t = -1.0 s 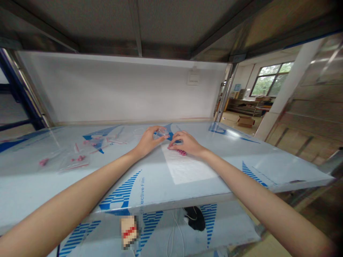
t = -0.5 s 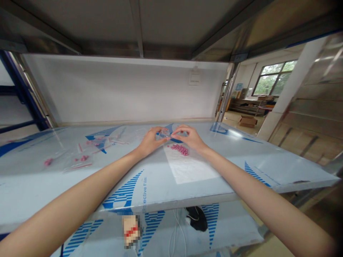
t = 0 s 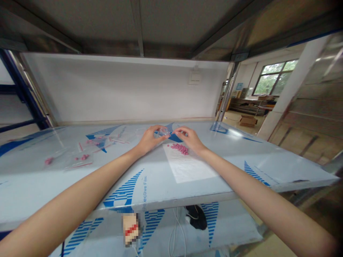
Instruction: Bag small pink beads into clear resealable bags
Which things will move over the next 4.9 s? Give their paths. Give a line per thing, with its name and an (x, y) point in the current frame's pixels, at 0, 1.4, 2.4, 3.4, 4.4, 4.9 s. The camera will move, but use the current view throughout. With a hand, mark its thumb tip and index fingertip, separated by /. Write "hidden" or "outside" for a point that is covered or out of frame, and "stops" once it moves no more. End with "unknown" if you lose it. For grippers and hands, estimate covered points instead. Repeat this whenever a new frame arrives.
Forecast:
clear resealable bag: (162, 134) (164, 137) (162, 140) (164, 142) (154, 136) (86, 146)
left hand: (169, 137)/(167, 130) (172, 143)/(170, 130) (162, 127)/(164, 129) (167, 134)/(166, 135) (153, 124)/(158, 123) (105, 132)/(107, 132)
right hand: (174, 132)/(172, 134) (169, 138)/(170, 142) (171, 135)/(171, 135) (171, 137)/(172, 138) (172, 135)/(170, 133) (171, 138)/(169, 139)

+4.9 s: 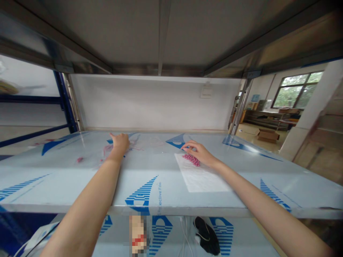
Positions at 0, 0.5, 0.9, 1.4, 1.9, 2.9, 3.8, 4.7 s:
clear resealable bag: hidden hidden (138, 139) (183, 146) (184, 144) (174, 142) (177, 144) (182, 144)
left hand: (124, 139)/(125, 138) (138, 151)/(140, 146) (140, 132)/(140, 134) (183, 143)/(185, 144) (181, 151)/(182, 154) (182, 152)/(182, 151) (176, 148)/(173, 153) (185, 159)/(188, 142)
right hand: (184, 149)/(181, 150) (183, 151)/(182, 154) (184, 150)/(183, 154) (186, 146)/(185, 147) (189, 142)/(188, 144) (182, 149)/(181, 150) (184, 148)/(183, 149) (183, 149)/(184, 151)

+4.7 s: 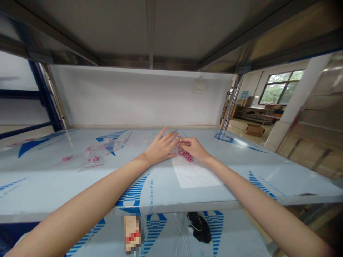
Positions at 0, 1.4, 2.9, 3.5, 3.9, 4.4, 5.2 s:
left hand: (178, 155)/(181, 138) (174, 144)/(173, 130) (176, 149)/(175, 133) (174, 146)/(173, 133) (177, 150)/(177, 136) (173, 145)/(172, 133) (176, 149)/(176, 136)
right hand: (176, 145)/(177, 147) (179, 144)/(178, 142) (179, 142)/(178, 143) (178, 145)/(178, 146) (176, 144)/(176, 145) (179, 158)/(179, 156) (180, 141)/(179, 141)

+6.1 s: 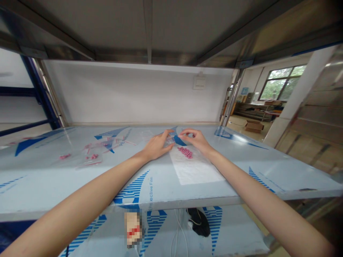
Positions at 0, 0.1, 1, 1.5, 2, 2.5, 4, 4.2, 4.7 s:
right hand: (178, 137)/(178, 137) (176, 139)/(176, 139) (177, 141)/(178, 141) (178, 139)/(178, 140) (178, 144)/(179, 145) (175, 141)/(175, 142) (180, 139)/(180, 139) (181, 147)/(181, 148) (178, 143)/(179, 143)

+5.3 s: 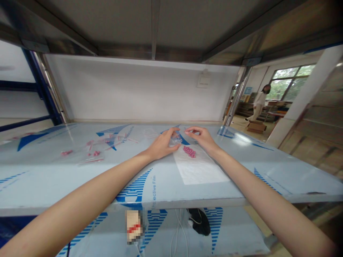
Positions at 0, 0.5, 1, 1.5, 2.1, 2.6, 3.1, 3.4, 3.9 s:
clear resealable bag: (175, 138) (174, 136) (177, 140) (175, 140) (168, 143) (170, 144) (173, 144) stops
left hand: (180, 145)/(180, 131) (179, 144)/(179, 129) (181, 148)/(181, 132) (179, 146)/(181, 132) (174, 132)/(171, 129) (173, 132)/(172, 133) (173, 130)/(173, 132) (173, 131)/(175, 134) (176, 133)/(176, 136)
right hand: (184, 134)/(184, 134) (184, 145)/(184, 146) (179, 140)/(179, 141) (179, 142)/(177, 143) (178, 144)/(179, 145) (179, 142)/(179, 142) (180, 139)/(178, 142) stops

